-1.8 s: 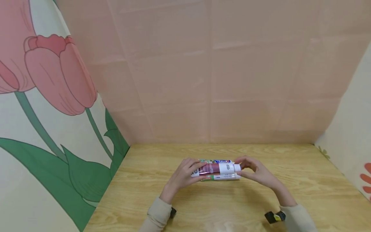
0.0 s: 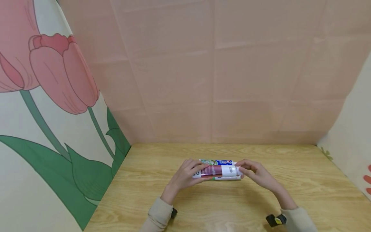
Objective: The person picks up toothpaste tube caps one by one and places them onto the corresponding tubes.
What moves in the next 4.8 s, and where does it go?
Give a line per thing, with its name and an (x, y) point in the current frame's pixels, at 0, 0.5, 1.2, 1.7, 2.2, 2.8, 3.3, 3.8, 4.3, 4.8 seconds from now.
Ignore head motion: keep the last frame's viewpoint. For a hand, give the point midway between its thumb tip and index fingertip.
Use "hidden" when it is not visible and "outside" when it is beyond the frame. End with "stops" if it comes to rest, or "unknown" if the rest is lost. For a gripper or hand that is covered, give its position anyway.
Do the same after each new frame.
right hand: (245, 168) (245, 170) (246, 170) (247, 171) (248, 172) (249, 171) (244, 174) stops

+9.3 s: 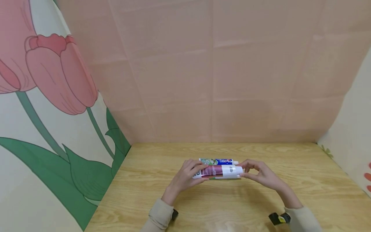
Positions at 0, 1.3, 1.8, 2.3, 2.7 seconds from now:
pink and white toothpaste tube: (216, 171) (216, 176) (216, 177) (216, 179) (217, 183)
white toothpaste cap: (240, 170) (240, 177) (240, 179) (240, 181) (241, 185)
left hand: (215, 174) (214, 179) (215, 179) (214, 182) (215, 185)
right hand: (247, 172) (245, 180) (245, 181) (245, 184) (246, 187)

